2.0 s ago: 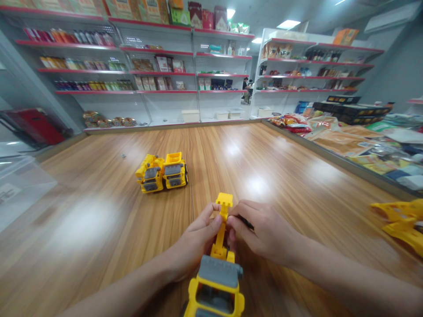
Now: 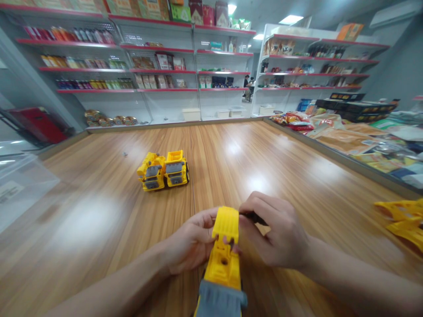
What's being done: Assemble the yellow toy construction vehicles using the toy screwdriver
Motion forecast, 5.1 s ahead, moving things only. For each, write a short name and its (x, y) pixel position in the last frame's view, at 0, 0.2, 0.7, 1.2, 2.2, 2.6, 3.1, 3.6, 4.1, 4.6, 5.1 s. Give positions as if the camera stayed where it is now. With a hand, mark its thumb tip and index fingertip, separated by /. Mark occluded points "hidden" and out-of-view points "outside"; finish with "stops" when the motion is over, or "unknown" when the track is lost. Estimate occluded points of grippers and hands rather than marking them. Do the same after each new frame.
yellow toy excavator truck: (222, 282) (225, 275) (220, 275) (219, 273) (224, 274) (224, 264) (226, 251) (225, 248) (224, 245) (221, 241) (212, 239)
black toy screwdriver: (252, 217) (252, 216) (251, 217) (249, 216) (247, 214) (248, 214) (244, 202) (239, 198) (238, 196) (238, 198) (236, 199)
left hand: (223, 233)/(232, 227) (223, 217)/(230, 217) (221, 215)/(230, 224) (222, 214)/(231, 223) (224, 216)/(228, 213) (225, 213)/(229, 213) (223, 208)/(225, 212) (223, 206)/(224, 210) (223, 205)/(226, 205) (222, 204)/(224, 206) (221, 204)/(223, 210)
right hand: (242, 222)/(242, 222) (239, 215)/(241, 217) (239, 217)/(240, 219) (239, 219)/(238, 219) (237, 215)/(237, 215) (238, 210)/(234, 213) (242, 202)/(239, 199) (243, 195)/(238, 195) (244, 200)/(235, 186) (243, 199)/(237, 193) (241, 200)/(239, 209)

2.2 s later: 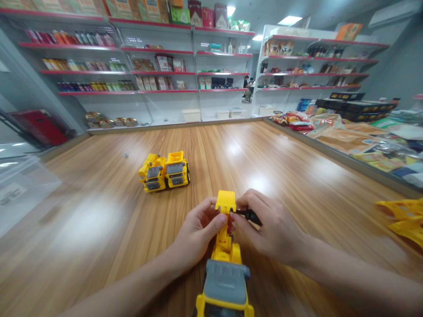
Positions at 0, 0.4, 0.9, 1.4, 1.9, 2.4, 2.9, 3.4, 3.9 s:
yellow toy excavator truck: (226, 275) (226, 264) (228, 252) (227, 249) (226, 246) (222, 242) (214, 240) (214, 241) (213, 245)
black toy screwdriver: (249, 214) (249, 214) (245, 202) (240, 198) stops
left hand: (225, 216)/(229, 213) (226, 214)/(230, 213) (224, 209)/(226, 212) (225, 206)/(225, 210) (224, 206)/(227, 206) (223, 204)/(225, 207) (222, 205)/(224, 210) (221, 202)/(221, 204) (222, 203)/(222, 213)
right hand: (238, 216)/(238, 215) (239, 211)/(235, 213) (243, 202)/(240, 199) (243, 196)/(239, 196) (244, 201)/(236, 186) (244, 199)/(238, 194) (242, 201)/(240, 209) (241, 202)/(237, 202) (243, 201)/(237, 194)

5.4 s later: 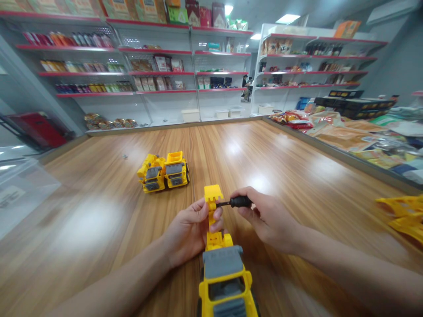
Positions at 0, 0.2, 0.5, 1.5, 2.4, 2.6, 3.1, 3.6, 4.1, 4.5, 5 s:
yellow toy excavator truck: (222, 262) (223, 268) (222, 273) (203, 258) (199, 263) (201, 269) (209, 274) (209, 272) (212, 271) (211, 269) (189, 268)
black toy screwdriver: (236, 202) (238, 203) (236, 204) (246, 216) (245, 220) (247, 224) (253, 233) (249, 226) (250, 221) (250, 221) (251, 217)
left hand: (211, 205)/(218, 203) (211, 209)/(217, 208) (212, 211)/(216, 210) (224, 210)/(229, 219) (225, 213)/(228, 221) (228, 217)/(229, 226) (230, 220)/(228, 225) (227, 218)/(227, 226) (227, 217)/(227, 221) (228, 217)/(228, 220) (222, 211)/(226, 215)
right hand: (241, 208)/(233, 202) (240, 205)/(234, 201) (240, 198)/(240, 210) (237, 216)/(238, 221) (235, 221)/(235, 223) (238, 224)/(237, 228) (236, 224)/(240, 230) (235, 221)/(240, 236) (235, 220)/(237, 232) (236, 219)/(236, 224) (238, 215)/(239, 231)

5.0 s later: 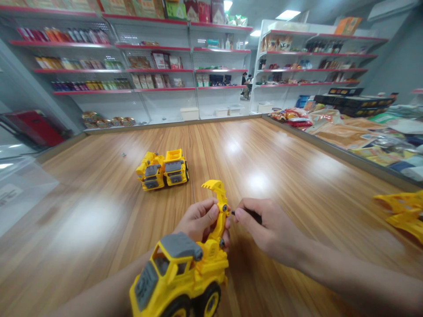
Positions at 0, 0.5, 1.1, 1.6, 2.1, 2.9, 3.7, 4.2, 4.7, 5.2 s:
yellow toy excavator truck: (188, 264) (181, 274) (179, 276) (226, 249) (220, 243) (218, 230) (221, 219) (219, 215) (227, 234) (230, 244)
black toy screwdriver: (250, 214) (251, 214) (255, 210) (253, 219) (243, 231) (246, 215) (247, 211) (251, 206) (251, 213) (255, 220)
left hand: (221, 208)/(225, 212) (221, 209)/(225, 210) (223, 209)/(231, 215) (202, 190)/(204, 188) (207, 200)/(208, 186) (203, 210)/(221, 197) (223, 221)/(221, 190) (213, 208)/(214, 190) (220, 227)/(224, 206) (223, 238)/(230, 218)
right hand: (237, 212)/(238, 228) (236, 214)/(233, 224) (244, 207)/(239, 193) (241, 228)/(230, 214) (228, 275)/(223, 233) (225, 230)/(227, 203) (229, 213)/(230, 199) (238, 209)/(233, 200) (241, 214)/(236, 215) (243, 219)/(240, 228)

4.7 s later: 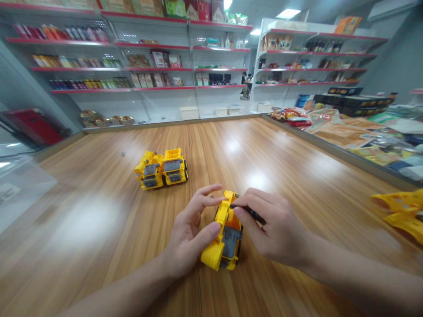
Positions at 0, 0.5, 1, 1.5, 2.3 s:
yellow toy excavator truck: (225, 232) (228, 243) stops
black toy screwdriver: (250, 212) (253, 219) (252, 220) (250, 228) (248, 227)
left hand: (218, 226)/(222, 205) (222, 237)/(228, 217) (221, 238)/(227, 214) stops
right hand: (240, 213)/(234, 214) (242, 218)/(239, 227) (240, 218)/(239, 230) (241, 235)/(239, 236) (240, 233)/(236, 233)

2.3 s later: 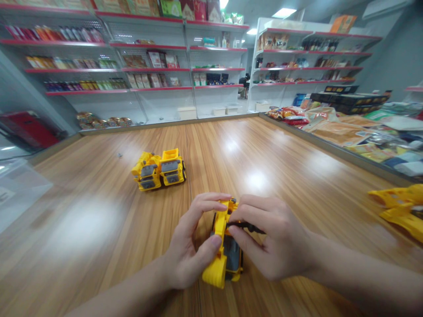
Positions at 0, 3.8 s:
yellow toy excavator truck: (226, 245) (249, 171)
yellow and black toy vehicle parts: (401, 209) outside
left hand: (218, 237)/(226, 212) outside
right hand: (237, 232)/(234, 232) outside/(414, 197)

